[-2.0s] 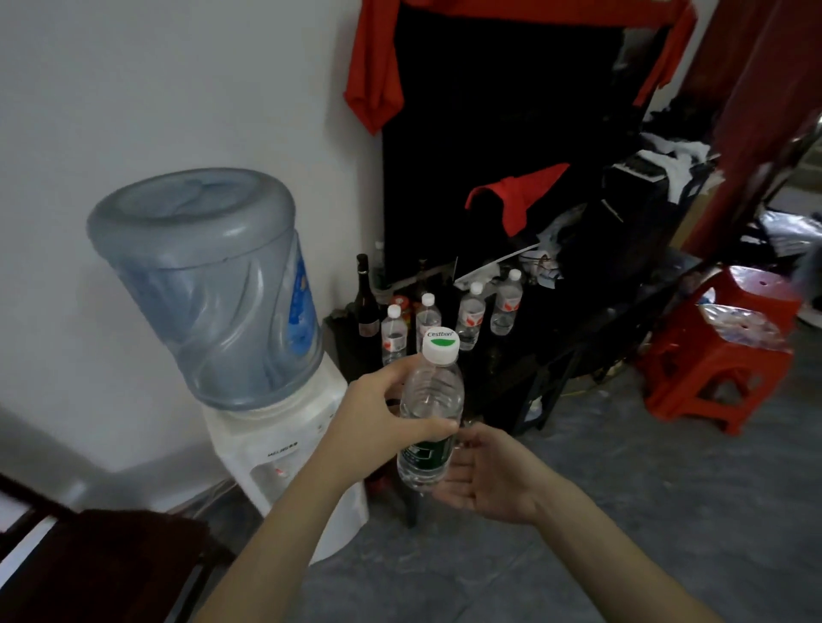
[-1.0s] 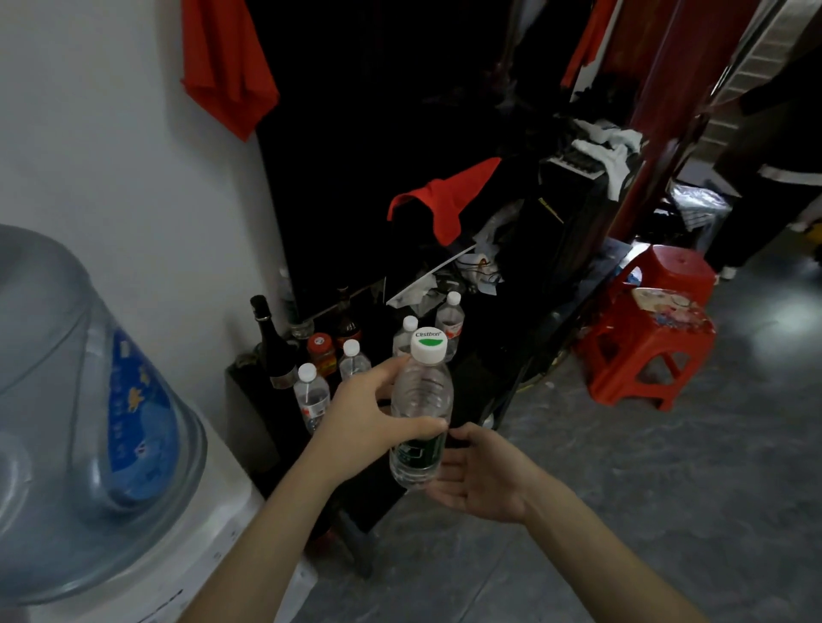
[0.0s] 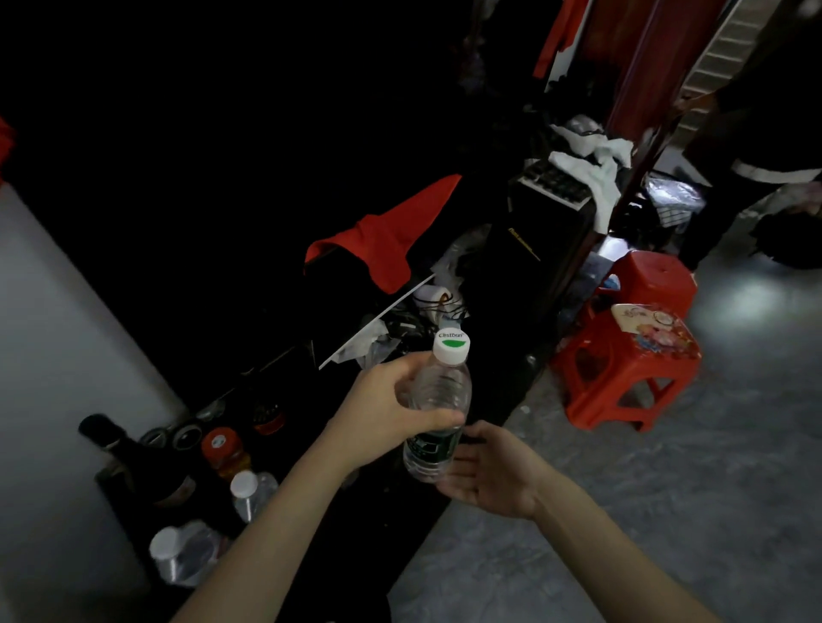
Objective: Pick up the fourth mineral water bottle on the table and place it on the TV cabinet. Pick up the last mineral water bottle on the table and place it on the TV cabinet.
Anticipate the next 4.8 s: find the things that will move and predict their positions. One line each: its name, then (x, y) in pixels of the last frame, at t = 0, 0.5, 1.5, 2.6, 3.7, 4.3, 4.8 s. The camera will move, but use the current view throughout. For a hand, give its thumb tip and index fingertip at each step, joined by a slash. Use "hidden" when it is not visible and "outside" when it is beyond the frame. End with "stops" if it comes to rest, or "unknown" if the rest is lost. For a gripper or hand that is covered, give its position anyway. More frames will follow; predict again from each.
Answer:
green-label water bottle with white cap: (438, 406) (446, 367) (447, 369) (453, 359) (505, 408) hidden hidden
left hand: (462, 414)/(454, 361) (459, 377)/(450, 343) (456, 376)/(444, 361) (458, 371)/(442, 357) outside unknown
right hand: (457, 434)/(429, 457) (469, 390)/(449, 412) (456, 382)/(444, 390) (455, 369)/(446, 374) (284, 548)/(245, 479) unknown

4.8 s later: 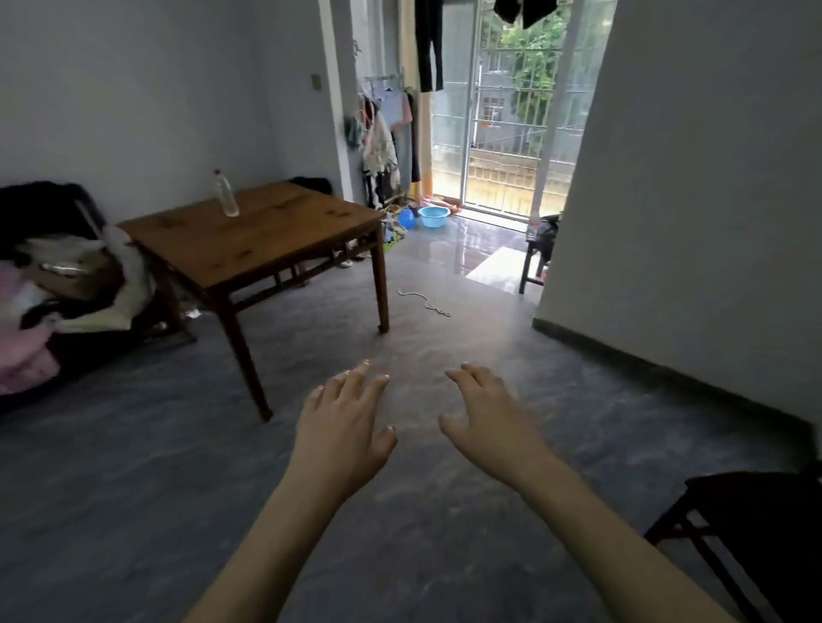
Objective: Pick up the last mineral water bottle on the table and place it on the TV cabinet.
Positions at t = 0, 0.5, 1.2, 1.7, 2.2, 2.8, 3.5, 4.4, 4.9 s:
left hand: (396, 421)/(385, 366) (210, 398)/(193, 357) (173, 333)/(157, 306) (172, 276)/(157, 257) (123, 249)/(111, 235) (87, 223)/(78, 210) (124, 190)/(122, 181) (197, 195)/(206, 191) (218, 196)/(226, 190)
right hand: (440, 413)/(449, 365) (257, 372)/(261, 333) (195, 309)/(205, 289) (186, 260)/(185, 246) (136, 236)/(136, 224) (107, 210)/(111, 202) (140, 187)/(146, 182) (193, 191)/(205, 190) (209, 204)/(220, 204)

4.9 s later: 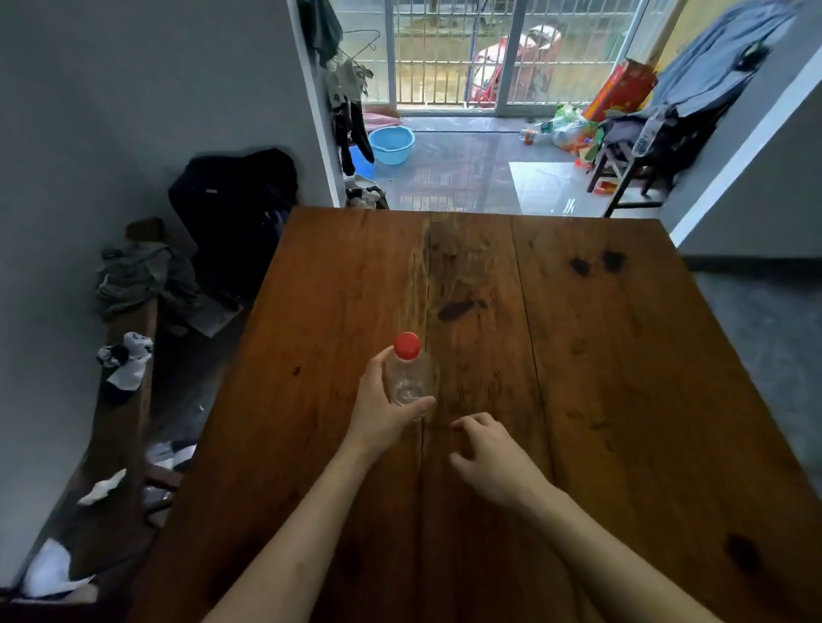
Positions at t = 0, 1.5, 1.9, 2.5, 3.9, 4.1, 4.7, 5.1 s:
clear bottle with red cap: (408, 375) outside outside hidden hidden hidden hidden hidden
left hand: (436, 402)/(396, 354) outside outside unknown
right hand: (449, 452)/(450, 417) (802, 582)/(691, 565) outside outside unknown

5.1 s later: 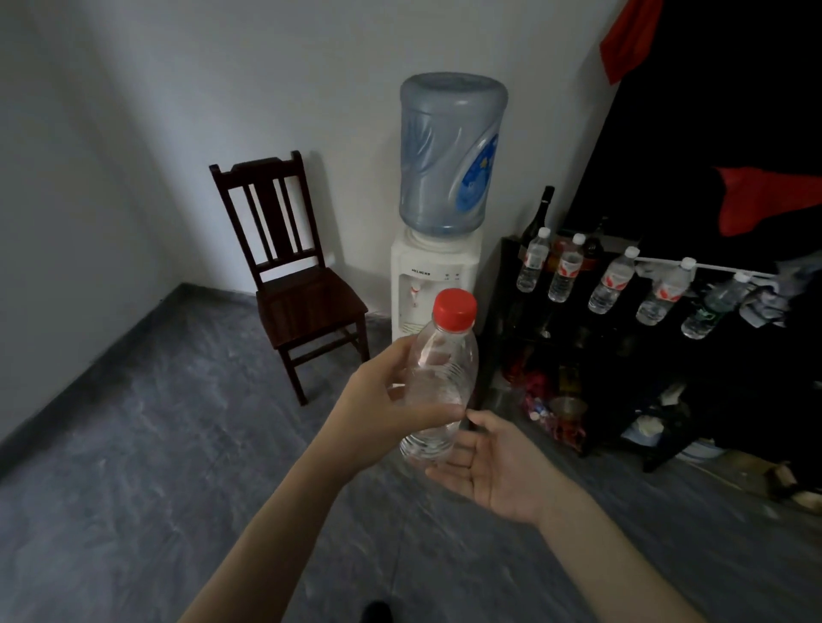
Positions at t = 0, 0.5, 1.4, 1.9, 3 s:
clear bottle with red cap: (439, 379) (449, 267) (588, 238) (586, 218) (545, 261)
left hand: (461, 412)/(446, 345) (460, 285)/(458, 244) (588, 250)/(596, 223) (588, 229)/(596, 205) (551, 270)/(549, 252)
right hand: (463, 415)/(422, 440) (464, 314)/(432, 333) (590, 272)/(562, 279) (588, 257)/(562, 264) (549, 290)/(537, 292)

